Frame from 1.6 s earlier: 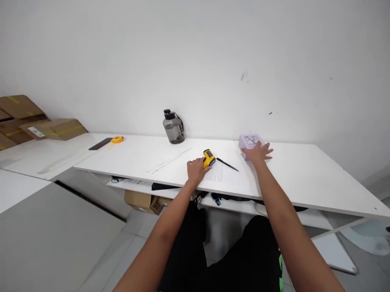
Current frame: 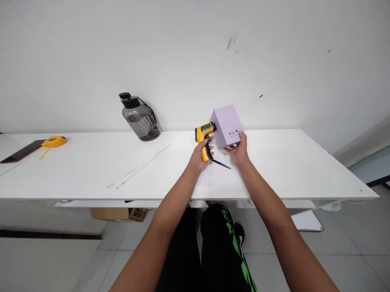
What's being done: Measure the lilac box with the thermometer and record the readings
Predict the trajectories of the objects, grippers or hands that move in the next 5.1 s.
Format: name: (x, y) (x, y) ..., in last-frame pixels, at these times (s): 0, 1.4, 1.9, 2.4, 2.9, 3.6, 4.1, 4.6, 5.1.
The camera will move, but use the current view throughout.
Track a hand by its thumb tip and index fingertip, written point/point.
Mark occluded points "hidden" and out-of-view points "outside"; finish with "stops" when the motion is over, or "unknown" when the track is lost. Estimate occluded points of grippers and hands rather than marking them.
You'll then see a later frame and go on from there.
yellow infrared thermometer: (204, 138) (206, 140) (206, 140) (207, 139) (203, 138) (202, 137) (196, 138) (193, 138) (197, 137)
lilac box: (227, 126) (227, 128) (227, 127) (228, 127) (231, 126) (228, 135) stops
black pen: (221, 164) (221, 164) (221, 164) (221, 164) (221, 164) (221, 164) (213, 164) (215, 145) (224, 147)
left hand: (208, 139)/(209, 136) (210, 140)/(211, 139) (210, 140)/(211, 139) (212, 140)/(212, 139) (208, 138)/(208, 136) (209, 138)/(206, 138) (204, 136)/(201, 138) (197, 135)/(197, 136) (201, 135)/(201, 137)
right hand: (241, 130)/(235, 132) (240, 130)/(235, 132) (241, 129)/(236, 132) (241, 130)/(235, 131) (243, 129)/(241, 130) (226, 140)/(233, 133) (213, 164)/(222, 165) (211, 149)/(216, 154) (215, 143)/(214, 153)

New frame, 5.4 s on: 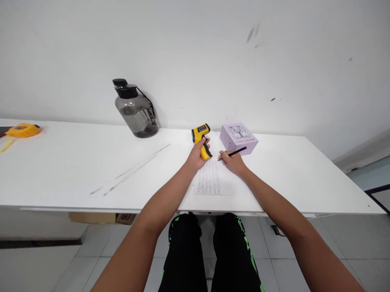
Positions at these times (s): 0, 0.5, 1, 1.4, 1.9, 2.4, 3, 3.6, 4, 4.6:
black pen: (233, 153) (232, 155) (232, 154) (233, 154) (233, 154) (236, 152) (230, 161) (215, 166) stops
right hand: (220, 151)/(220, 161) (220, 152)/(219, 161) (219, 152)/(219, 162) (220, 151)/(220, 161) (221, 151)/(220, 160) (224, 149)/(222, 159) (219, 154)/(217, 155) (231, 148)/(227, 144) (230, 145)/(254, 132) (248, 137)/(258, 135)

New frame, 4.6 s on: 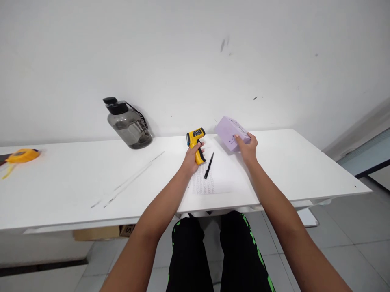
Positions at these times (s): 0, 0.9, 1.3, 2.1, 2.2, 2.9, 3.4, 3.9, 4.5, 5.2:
lilac box: (232, 135) (222, 132) stops
right hand: (236, 135)/(247, 132) (237, 134)/(228, 137) (233, 136)/(227, 138) stops

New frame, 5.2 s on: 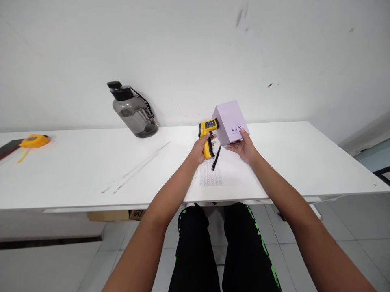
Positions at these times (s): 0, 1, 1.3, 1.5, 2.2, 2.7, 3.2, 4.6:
lilac box: (231, 122) (231, 123) (241, 123) (248, 123) (247, 127) stops
black pen: (216, 158) (216, 158) (216, 158) (216, 158) (216, 158) (216, 158) (218, 151) (235, 142)

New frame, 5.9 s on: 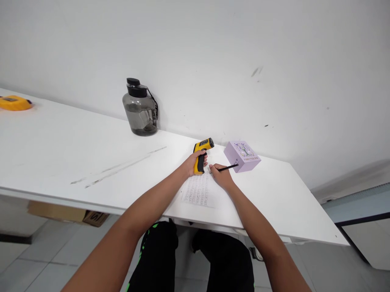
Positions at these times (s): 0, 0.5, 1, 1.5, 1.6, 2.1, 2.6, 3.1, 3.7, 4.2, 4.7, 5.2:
black pen: (225, 168) (225, 169) (224, 168) (225, 167) (225, 167) (225, 169) (226, 170) (220, 181) (219, 180) (220, 180) (221, 174) (216, 178)
left hand: (205, 152)/(205, 153) (206, 152)/(205, 154) (208, 153)/(207, 155) (208, 152)/(207, 154) (209, 153)/(208, 155) (208, 152)/(208, 155) (204, 150)/(206, 153) (204, 150)/(206, 154) (203, 151)/(205, 155) (207, 154)/(205, 155) (202, 150)/(203, 153) (199, 147)/(199, 149)
right hand: (210, 166)/(213, 174) (210, 165)/(213, 175) (210, 166)/(213, 174) (211, 165)/(216, 173) (211, 165)/(215, 173) (212, 165)/(213, 173) (212, 163)/(210, 171) (208, 172)/(204, 173) (204, 172)/(202, 173) (202, 178)/(205, 179) (204, 169)/(206, 176) (215, 170)/(211, 163)

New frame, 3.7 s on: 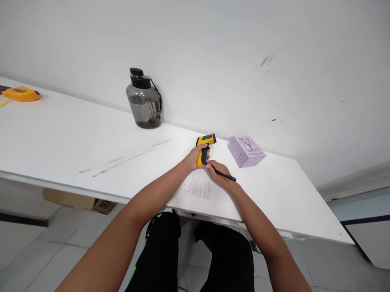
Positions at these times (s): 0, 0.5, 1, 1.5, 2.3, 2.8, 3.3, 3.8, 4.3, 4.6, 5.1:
lilac box: (246, 151) (246, 151) (246, 151) (246, 151) (244, 149) (245, 151) (248, 145) (241, 144) (233, 143) stops
black pen: (222, 174) (224, 174) (224, 168) (219, 172) (209, 170) stops
left hand: (207, 145)/(208, 149) (210, 148)/(208, 149) (205, 144)/(206, 147) (202, 140)/(202, 143) (207, 144)/(206, 143) (208, 145)/(207, 144) (208, 146)/(209, 145) (214, 149)/(216, 151) (206, 144)/(214, 145) stops
right hand: (207, 166)/(205, 166) (205, 171)/(207, 173) (207, 163)/(209, 170) (218, 164)/(214, 157) (234, 155)/(255, 146) (239, 156)/(262, 151) (259, 152)/(249, 152) (253, 151)/(242, 150) (240, 149)/(233, 150) stops

